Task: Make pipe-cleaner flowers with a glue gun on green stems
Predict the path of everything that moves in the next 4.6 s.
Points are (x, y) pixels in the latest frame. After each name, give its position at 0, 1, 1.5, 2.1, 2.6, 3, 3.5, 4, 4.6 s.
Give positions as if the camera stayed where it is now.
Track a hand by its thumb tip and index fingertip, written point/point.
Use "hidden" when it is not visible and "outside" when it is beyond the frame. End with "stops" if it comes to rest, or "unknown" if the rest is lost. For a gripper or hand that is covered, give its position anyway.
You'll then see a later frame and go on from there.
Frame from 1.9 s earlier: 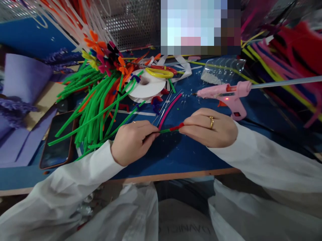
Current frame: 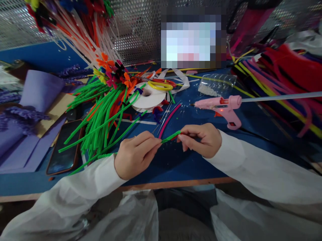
green pipe-cleaner stem with red petal: (165, 140) (168, 141) (169, 142) (168, 140) (170, 141) (171, 142) (171, 143) (169, 138) (171, 140)
left hand: (158, 144)/(161, 142) (162, 144)/(164, 146) (163, 145)/(164, 148) (164, 144)/(162, 147) (165, 147)/(164, 151) (166, 147)/(164, 152) (167, 148)/(165, 151) (167, 142)/(162, 146) (168, 145)/(165, 149)
right hand: (179, 136)/(178, 142) (174, 142)/(176, 137) (175, 142)/(176, 137) (178, 135)/(177, 128) (178, 134)/(177, 132) (177, 137)/(177, 131) (176, 142)/(176, 137) (173, 145)/(166, 118) (174, 144)/(170, 129)

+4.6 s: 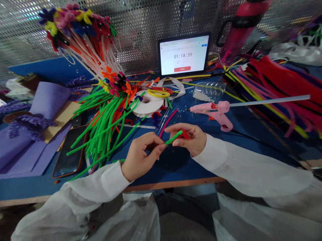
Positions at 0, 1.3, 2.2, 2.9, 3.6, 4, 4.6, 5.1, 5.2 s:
green pipe-cleaner stem with red petal: (168, 142) (162, 135) (163, 143) (161, 145) (159, 133) (159, 136) (160, 144) stops
red pipe-cleaner petal: hidden hidden hidden (162, 108) (177, 126) stops
left hand: (166, 146)/(163, 150) (152, 139)/(157, 136) (157, 144)/(159, 143) (156, 147)/(160, 142) (155, 139)/(157, 130) (152, 137)/(156, 136) (152, 142)/(157, 143) (152, 144)/(158, 143) (152, 145)/(157, 143)
right hand: (171, 145)/(168, 132) (174, 137)/(181, 133) (172, 116)/(166, 115) (166, 108)/(166, 109) (181, 126)/(183, 128) (180, 126)/(185, 129) (226, 125)/(241, 122) (213, 122)/(210, 119) unknown

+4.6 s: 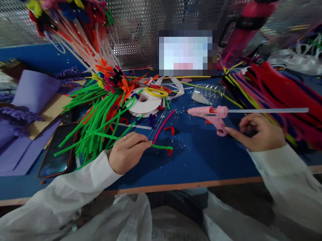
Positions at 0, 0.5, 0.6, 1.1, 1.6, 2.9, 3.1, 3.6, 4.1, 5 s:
pink hot glue gun: (212, 114) (217, 115) (215, 119) (202, 140) (198, 141) (202, 140) (203, 140) (204, 139) (207, 139) (211, 138)
right hand: (223, 130)/(237, 128) (210, 126)/(207, 122) unknown

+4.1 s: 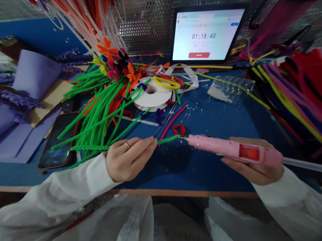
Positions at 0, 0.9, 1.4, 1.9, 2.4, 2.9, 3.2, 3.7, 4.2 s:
pink hot glue gun: (235, 150) (244, 150) (240, 150) (238, 149) (242, 149) (244, 150) (243, 149) (247, 140) (243, 115)
right hand: (222, 154)/(226, 158) (226, 153)/(228, 156) (226, 153)/(228, 159) (225, 152)/(228, 156) (225, 153)/(226, 156) (226, 153)/(226, 157) (227, 153)/(227, 157) (227, 148)/(229, 146) (233, 126)/(243, 128)

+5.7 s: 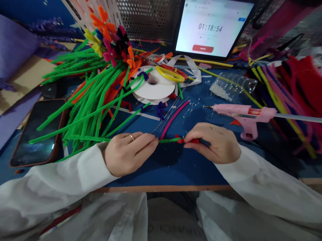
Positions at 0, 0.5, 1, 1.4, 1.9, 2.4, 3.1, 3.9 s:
green pipe-cleaner stem with red petal: (162, 141) (162, 143) (163, 144) (164, 145) (166, 143) (172, 152) (180, 157) (181, 160)
red pipe-cleaner petal: (192, 141) (184, 144) (179, 144) (185, 144) (185, 149) (189, 161) (195, 162) (194, 165)
left hand: (151, 145)/(157, 142) (152, 150)/(159, 146) (151, 151)/(160, 149) (153, 150)/(159, 146) (152, 141)/(162, 141) (165, 153)/(169, 147) (176, 155)/(175, 155) (175, 160)/(181, 153)
right hand: (184, 143)/(185, 143) (181, 145)/(181, 146) (180, 146)/(180, 146) (180, 150)/(182, 143) (195, 131)/(181, 122) (191, 143)/(187, 147) (195, 147)/(191, 153) (194, 151)/(191, 156)

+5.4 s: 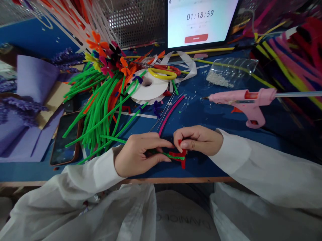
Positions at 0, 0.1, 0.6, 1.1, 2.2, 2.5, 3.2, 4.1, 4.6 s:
green pipe-cleaner stem with red petal: (171, 157) (171, 157) (172, 158) (172, 159) (171, 156) (171, 156) (172, 155) (172, 145) (173, 142)
red pipe-cleaner petal: (183, 162) (183, 162) (182, 165) (182, 165) (181, 163) (181, 163) (181, 163) (180, 156) (181, 153)
left hand: (171, 159)/(173, 148) (170, 159)/(173, 148) (170, 159)/(174, 154) (170, 159)/(174, 155) (169, 156)/(174, 154) (169, 156)/(174, 154) (169, 155)/(173, 153) (171, 146)/(173, 143) (173, 144)/(164, 139)
right hand: (179, 145)/(181, 151) (179, 147)/(181, 152) (179, 148)/(180, 154) (179, 149)/(180, 154) (178, 149)/(181, 151) (178, 149)/(181, 150) (179, 147)/(180, 150) (183, 138)/(184, 143) (188, 134)/(186, 141)

